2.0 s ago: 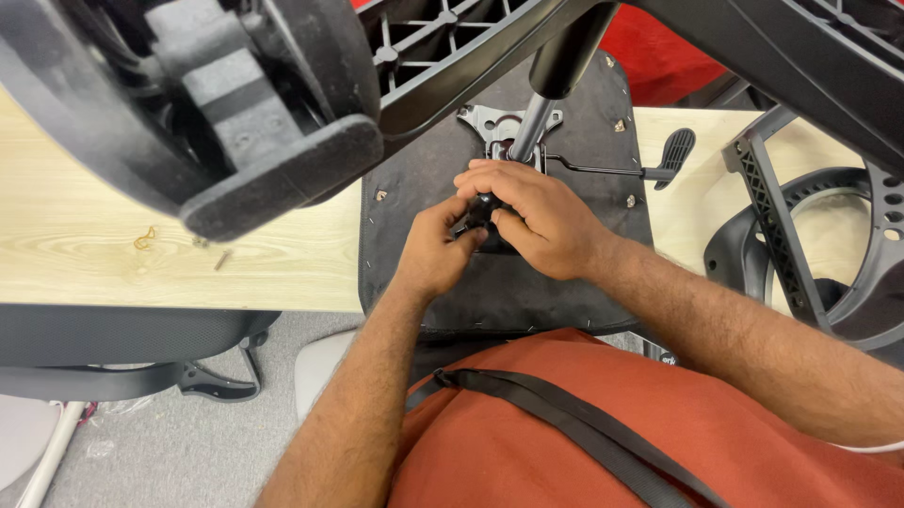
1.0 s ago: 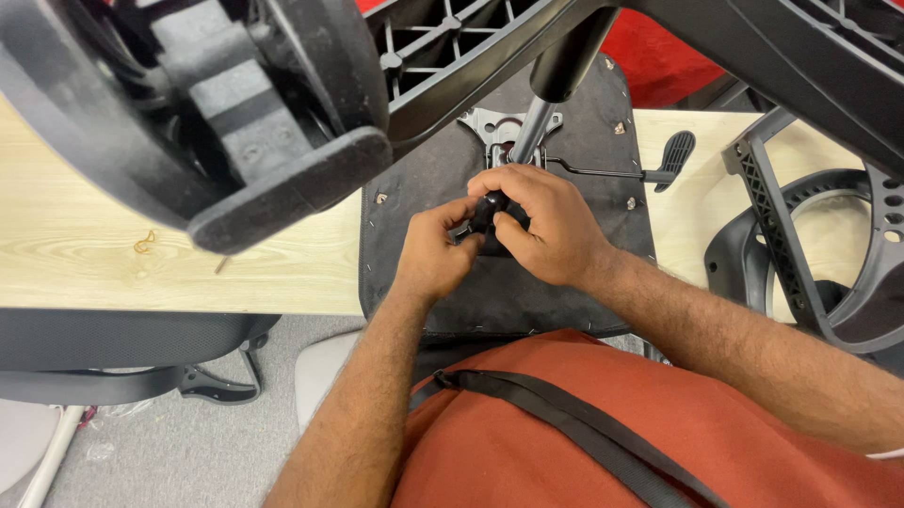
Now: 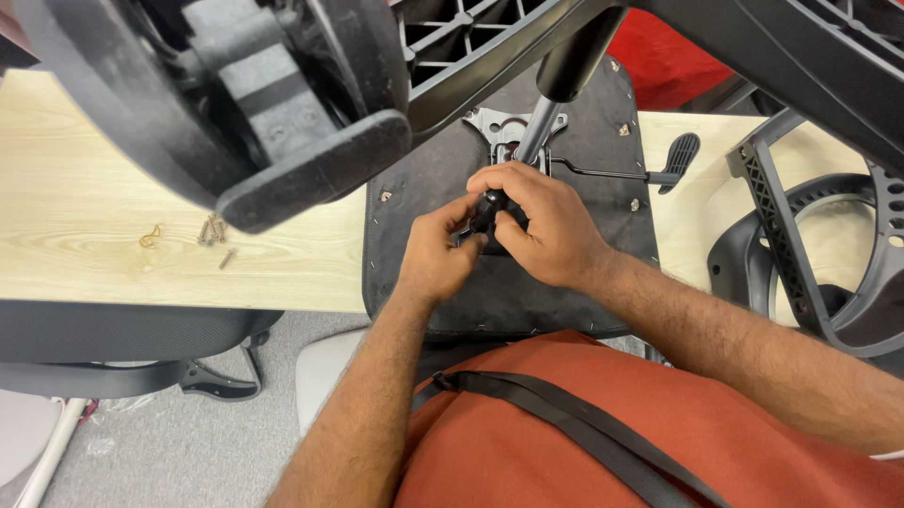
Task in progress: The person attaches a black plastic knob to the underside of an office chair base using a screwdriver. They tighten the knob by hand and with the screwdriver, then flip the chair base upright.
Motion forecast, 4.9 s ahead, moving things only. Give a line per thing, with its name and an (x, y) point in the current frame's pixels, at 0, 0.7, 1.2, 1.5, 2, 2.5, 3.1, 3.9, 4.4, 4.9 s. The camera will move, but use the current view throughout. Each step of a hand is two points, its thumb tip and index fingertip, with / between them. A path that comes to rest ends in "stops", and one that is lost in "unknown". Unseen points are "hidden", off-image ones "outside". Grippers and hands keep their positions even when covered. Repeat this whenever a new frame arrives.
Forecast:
left hand: (487, 237)/(488, 197) (491, 238)/(470, 206) (486, 230)/(487, 211) (495, 228)/(478, 218) (489, 241)/(495, 213) (496, 240)/(481, 222) (488, 226)/(523, 188) (510, 234)/(510, 188) (507, 237)/(502, 199) (516, 235)/(492, 184)
right hand: (502, 214)/(477, 186) (485, 222)/(476, 192) (486, 230)/(475, 184) (478, 226)/(490, 189) (499, 235)/(467, 190) (473, 241)/(495, 203) (489, 220)/(474, 194) (489, 231)/(483, 223) (481, 242)/(477, 201) (478, 237)/(480, 216)

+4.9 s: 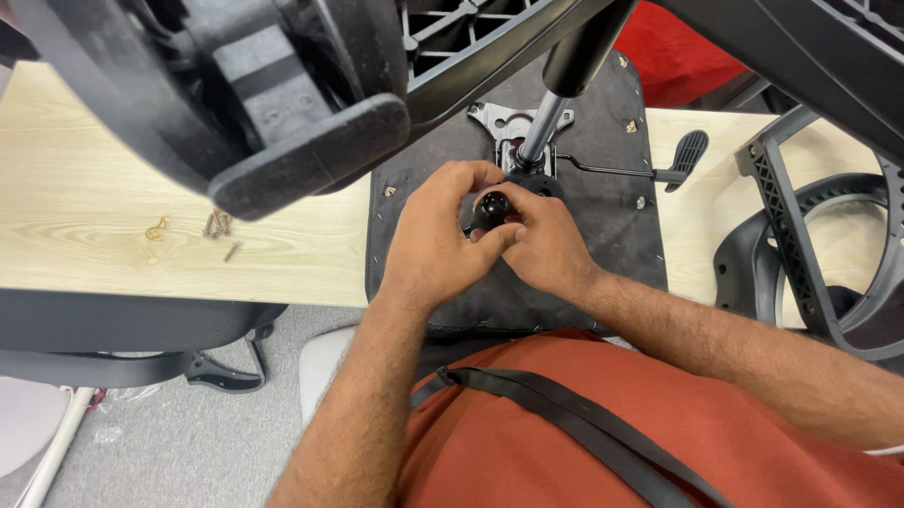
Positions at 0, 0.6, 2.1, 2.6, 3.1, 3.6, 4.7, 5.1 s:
left hand: (519, 232)/(496, 181) (515, 225)/(492, 193) (510, 222)/(511, 168) (511, 215)/(498, 185) (530, 227)/(497, 182) (515, 226)/(500, 195) (518, 225)/(495, 196) (521, 228)/(511, 180)
right hand: (482, 234)/(484, 212) (482, 241)/(482, 194) (502, 234)/(485, 192) (484, 235)/(484, 197) (493, 236)/(479, 194) (484, 240)/(487, 168) (493, 244)/(494, 214) (506, 233)/(491, 206)

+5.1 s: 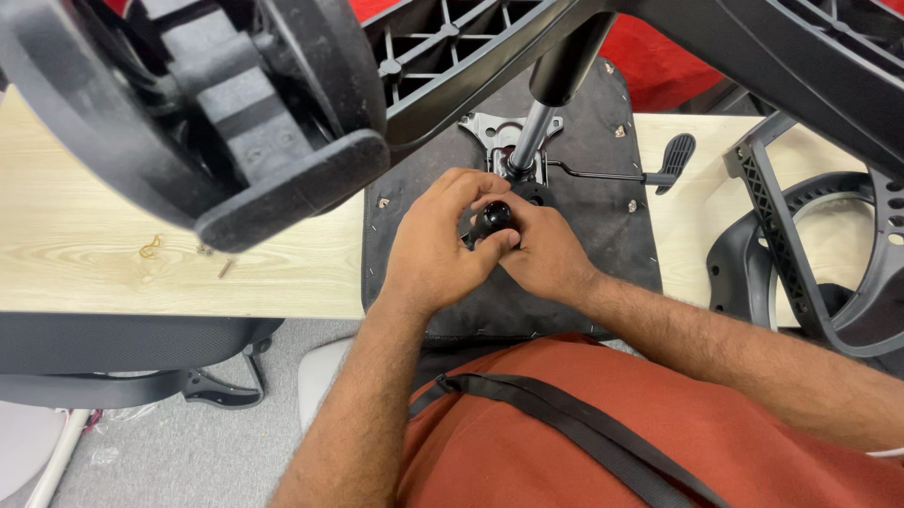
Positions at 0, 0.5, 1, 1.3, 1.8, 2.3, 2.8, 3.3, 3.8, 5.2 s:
left hand: (513, 236)/(501, 190) (518, 224)/(493, 194) (518, 225)/(508, 184) (499, 237)/(510, 202) (519, 239)/(490, 207) (514, 235)/(501, 185) (515, 229)/(485, 203) (496, 221)/(502, 190) (520, 236)/(477, 204) (502, 237)/(513, 195)
right hand: (498, 240)/(483, 214) (478, 249)/(477, 195) (493, 241)/(487, 188) (490, 245)/(482, 174) (487, 248)/(484, 187) (500, 244)/(484, 219) (487, 252)/(481, 207) (489, 240)/(481, 228) (481, 248)/(484, 223) (488, 246)/(489, 236)

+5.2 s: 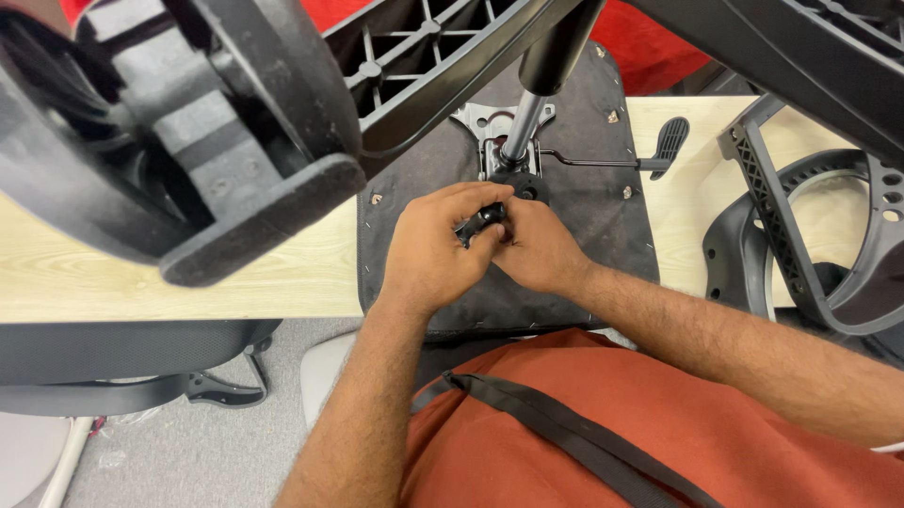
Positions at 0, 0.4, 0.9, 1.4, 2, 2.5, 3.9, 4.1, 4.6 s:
left hand: (499, 232)/(509, 189) (513, 234)/(475, 201) (494, 234)/(503, 185) (514, 239)/(481, 199) (501, 230)/(505, 197) (522, 241)/(476, 203) (497, 232)/(508, 196) (503, 229)/(497, 197) (521, 234)/(486, 192)
right hand: (485, 240)/(485, 230) (480, 246)/(481, 225) (487, 236)/(487, 225) (479, 248)/(475, 203) (487, 241)/(484, 215) (487, 237)/(474, 215) (485, 244)/(481, 232) (483, 248)/(472, 207) (486, 240)/(472, 200)

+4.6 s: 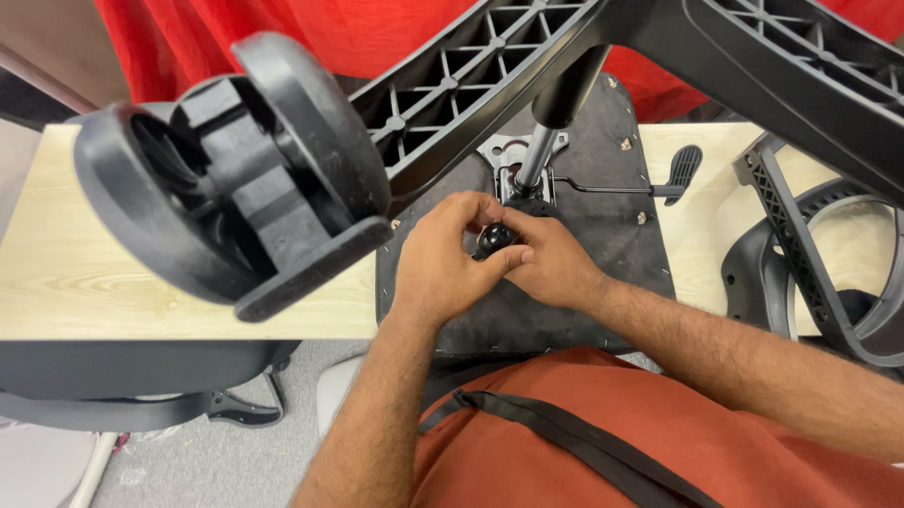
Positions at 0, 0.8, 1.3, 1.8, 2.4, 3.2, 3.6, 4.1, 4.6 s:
black-handled screwdriver: (493, 240) (495, 233) (492, 232) (491, 237) (499, 226) (503, 221) (497, 221) (500, 213) (497, 212)
left hand: (529, 254)/(495, 214) (530, 250)/(487, 219) (502, 243)/(512, 206) (532, 257)/(487, 225) (511, 243)/(503, 210) (503, 234)/(507, 202) (520, 240)/(493, 201) (509, 227)/(491, 196) (520, 235)/(496, 195)
right hand: (496, 259)/(482, 222) (496, 257)/(491, 232) (495, 258)/(490, 241) (495, 262)/(490, 234) (497, 258)/(486, 218) (496, 254)/(488, 206) stops

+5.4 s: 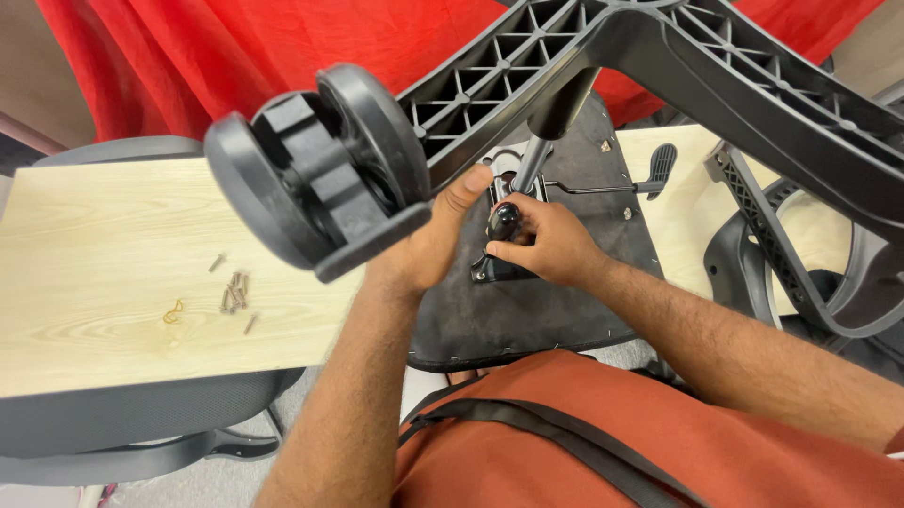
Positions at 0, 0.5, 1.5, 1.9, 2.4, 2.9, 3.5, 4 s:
left hand: (481, 166)/(462, 164) (455, 148)/(477, 143) (516, 239)/(518, 221) (518, 235)/(495, 217) (498, 246)/(507, 212) (514, 251)/(484, 228) (510, 256)/(496, 227) (514, 243)/(527, 213)
right hand: (493, 253)/(498, 227) (494, 255)/(497, 229) (498, 269)/(492, 231) (496, 261)/(496, 236) (493, 273)/(488, 230) (488, 269)/(488, 239) (490, 280)/(482, 235) (500, 266)/(489, 237)

